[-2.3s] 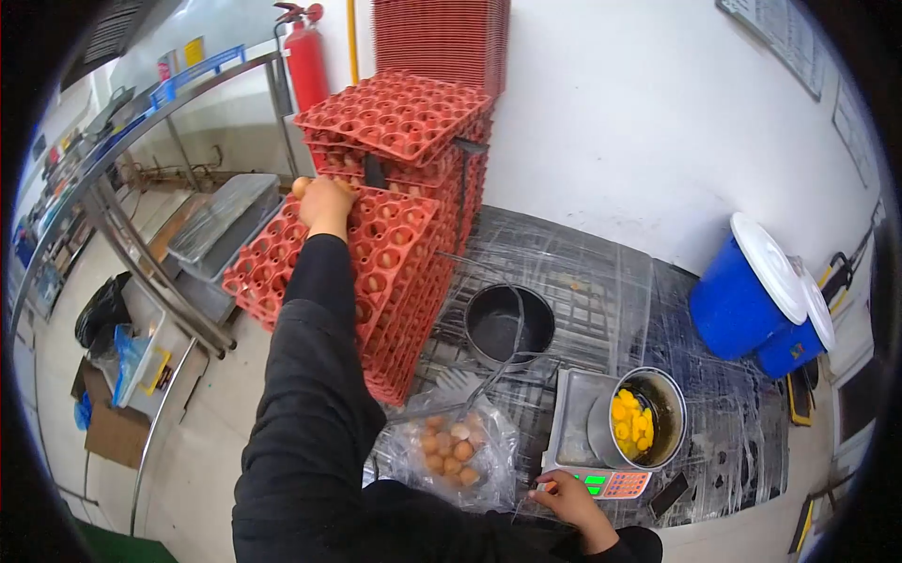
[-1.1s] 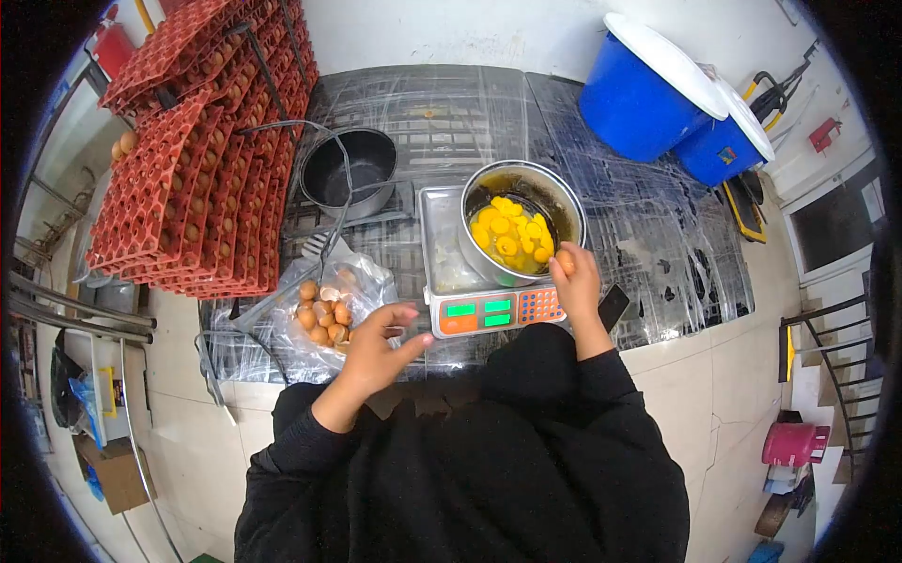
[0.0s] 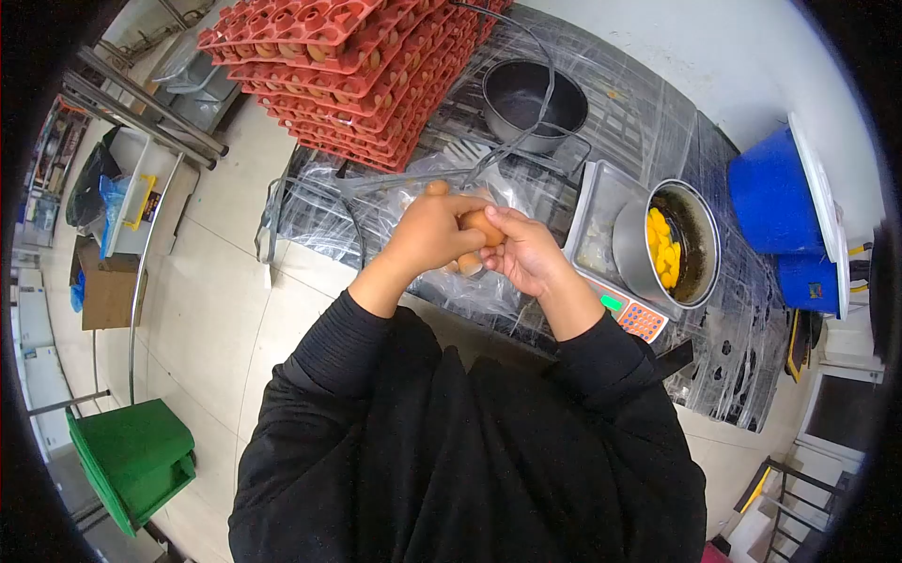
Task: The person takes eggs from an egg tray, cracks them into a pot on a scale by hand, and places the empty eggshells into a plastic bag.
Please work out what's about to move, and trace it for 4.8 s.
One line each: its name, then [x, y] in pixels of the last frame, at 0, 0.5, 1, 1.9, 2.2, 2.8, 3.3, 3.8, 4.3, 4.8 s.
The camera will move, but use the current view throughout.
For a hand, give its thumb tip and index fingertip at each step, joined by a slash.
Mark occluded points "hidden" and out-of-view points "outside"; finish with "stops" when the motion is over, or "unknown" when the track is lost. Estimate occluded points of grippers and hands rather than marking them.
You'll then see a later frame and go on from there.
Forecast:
brown egg: [481, 227] [470, 217] [468, 221] [694, 249] [690, 245] [583, 238] hidden hidden hidden hidden
brown egg: outside outside outside outside outside outside outside [453, 50] [607, 287] [686, 302]
left hand: [473, 235]/[481, 203] [460, 225]/[470, 193] [464, 233]/[469, 204] [697, 260]/[693, 236] [685, 253]/[688, 236] [492, 203]/[485, 197] outside outside [599, 283]/[597, 254] [583, 282]/[586, 262]
right hand: [492, 206]/[480, 213] [481, 203]/[467, 201] [477, 210]/[470, 207] [700, 242]/[688, 231] [692, 247]/[686, 235] [576, 250]/[581, 221] [506, 245]/[515, 225] [542, 239]/[564, 214] [618, 287]/[639, 258] [691, 302]/[707, 292]

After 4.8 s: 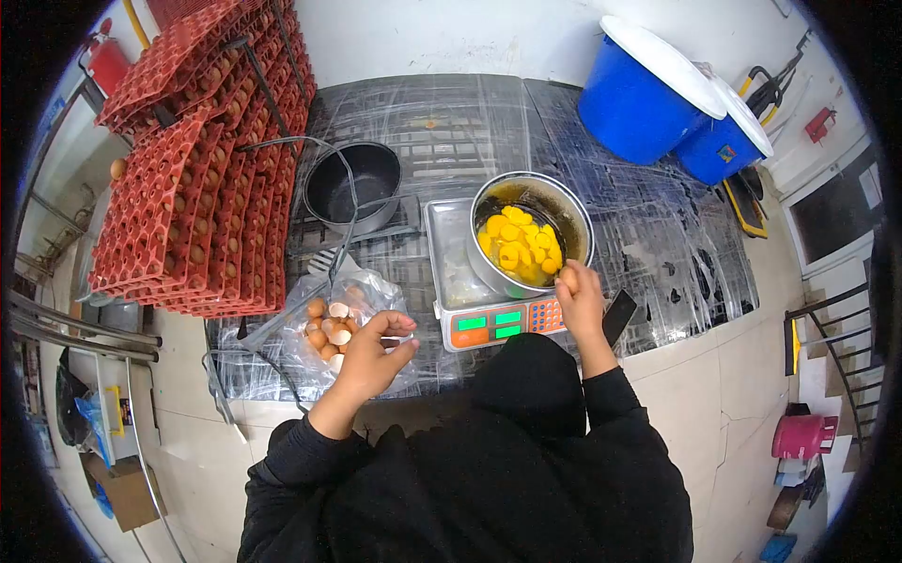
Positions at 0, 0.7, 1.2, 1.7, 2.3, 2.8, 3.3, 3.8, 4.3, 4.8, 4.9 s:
brown egg: [568, 277] [387, 315] [359, 330] [447, 272] [535, 237] [543, 224] [340, 323] hidden hidden hidden hidden
brown egg: [118, 169] [118, 169] [118, 169] [118, 169] [118, 169] [118, 169] [118, 169] [118, 165] [120, 145] [409, 333] [496, 290]
left hand: [414, 345]/[408, 326] [368, 339]/[358, 305] [334, 349]/[330, 325] [446, 283]/[436, 260] [534, 240]/[532, 225] [479, 230]/[472, 209] [235, 309]/[221, 291] [120, 162]/[113, 165] [128, 159]/[120, 142] [401, 357]/[396, 329] [412, 360]/[408, 337]
right hand: [562, 280]/[574, 260] [371, 304]/[369, 308] [337, 319]/[334, 326] [454, 257]/[440, 265] [543, 222]/[535, 227] [538, 228]/[534, 214] [334, 334]/[327, 312] [374, 345]/[384, 327] [304, 320]/[332, 275] [403, 339]/[403, 304] [486, 304]/[495, 273]

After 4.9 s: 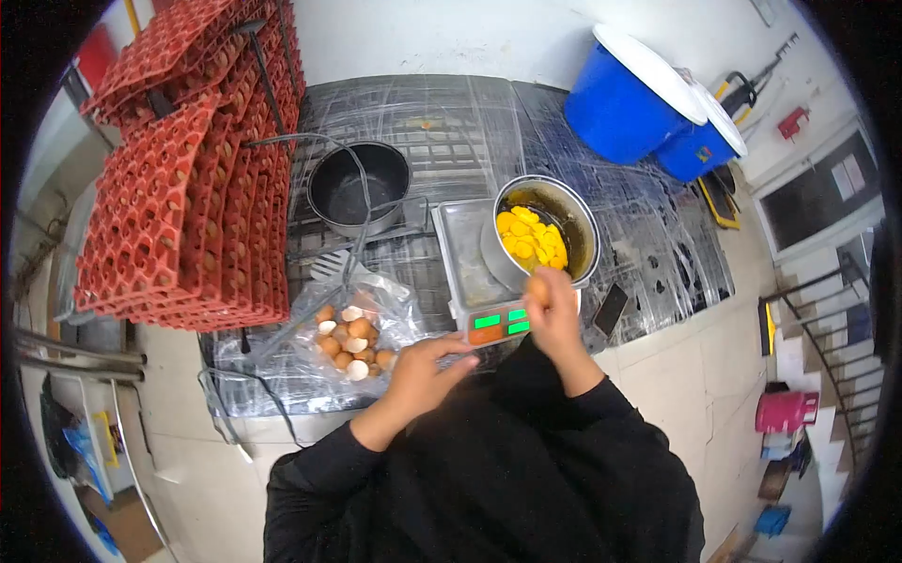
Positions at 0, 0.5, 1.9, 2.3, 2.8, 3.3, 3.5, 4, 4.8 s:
brown egg: [537, 289] [589, 270] [526, 238] [547, 235] [543, 236] [457, 282] hidden hidden hidden
red plastic egg tray: [148, 208] [148, 208] [148, 208] [148, 208] [148, 208] [148, 208] [148, 208] [148, 208] [111, 221]
left hand: [470, 361]/[460, 338] [451, 335]/[437, 311] [542, 250]/[527, 230] [556, 243]/[546, 229] [546, 246]/[547, 230] [462, 295]/[457, 270] [381, 351]/[376, 325] [207, 338]/[199, 333] [304, 318]/[298, 308]
right hand: [528, 302]/[539, 273] [588, 274]/[593, 254] [539, 229]/[528, 235] [551, 226]/[543, 230] [547, 234]/[541, 230] [465, 282]/[452, 272] [377, 332]/[370, 318] [296, 321]/[299, 296] [133, 287]/[138, 250]

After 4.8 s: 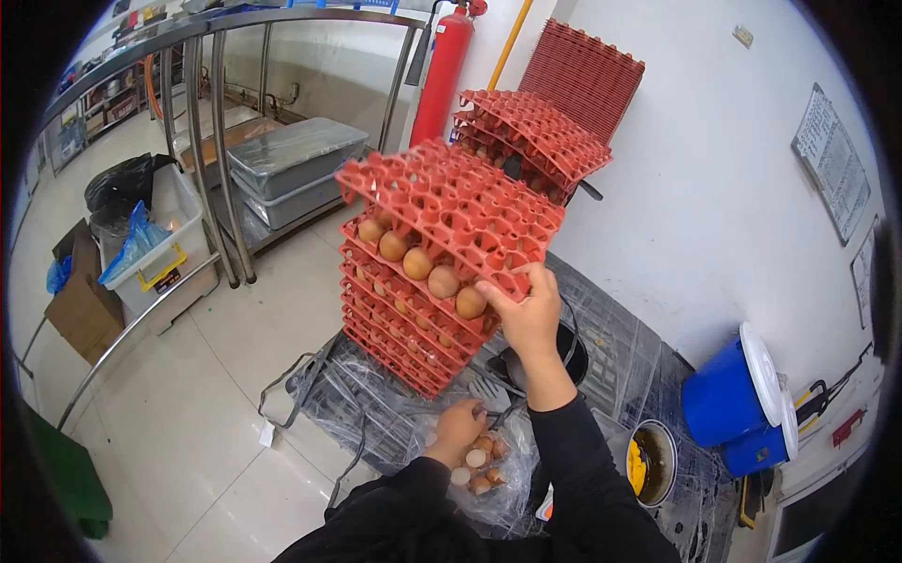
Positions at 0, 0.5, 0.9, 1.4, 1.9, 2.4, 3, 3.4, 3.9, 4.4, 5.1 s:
red plastic egg tray: [454, 208] [529, 68] [537, 112] [535, 126] stops
brown egg: [471, 301] [471, 301] [471, 301] [474, 302] [549, 363] [659, 497] [657, 501] [640, 477] [578, 456] [654, 463] [647, 465]
left hand: [484, 414]/[481, 403] [466, 407]/[464, 395] [456, 403]/[453, 390] [458, 403]/[455, 390] [469, 408]/[465, 395] [487, 411]/[483, 397] [501, 416]/[496, 402] [507, 419]/[504, 405] [585, 466]/[589, 443] [666, 469]/[665, 452] [659, 467]/[654, 455]
right hand: [484, 286]/[517, 276] [557, 140]/[583, 148] [558, 143]/[578, 131] [468, 311]/[472, 277] [562, 370]/[556, 350] [658, 497]/[671, 486] [660, 501]/[670, 492] [657, 472]/[646, 463] [604, 446]/[590, 448] [675, 459]/[668, 455] [664, 459]/[656, 460]

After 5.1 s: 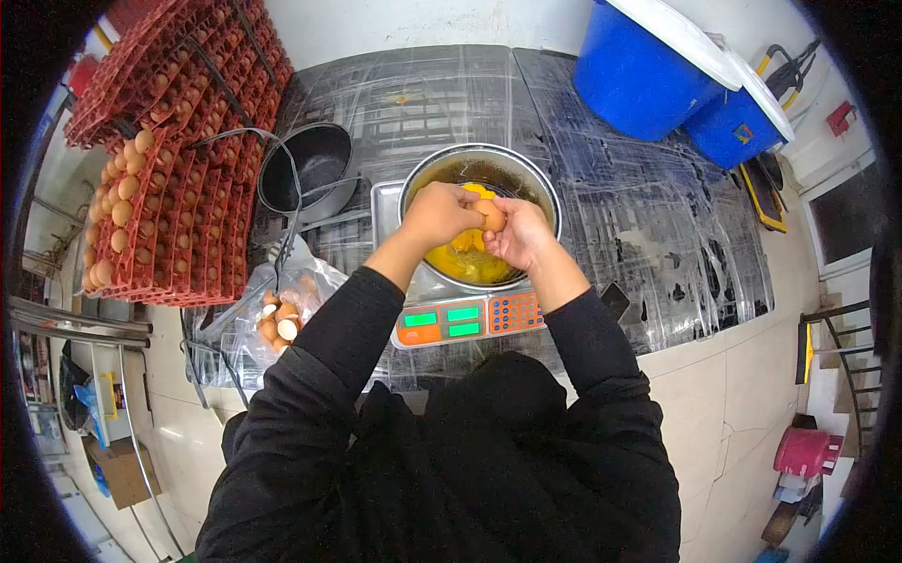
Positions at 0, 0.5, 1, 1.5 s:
brown egg: [489, 215] [488, 209] [283, 293] hidden
left hand: [477, 219]/[468, 201] [332, 234]/[331, 213] [246, 312]/[239, 304] [105, 271]/[91, 270]
right hand: [495, 198]/[479, 207] [487, 216]/[484, 203] [276, 306]/[282, 281] [274, 350]/[280, 323]

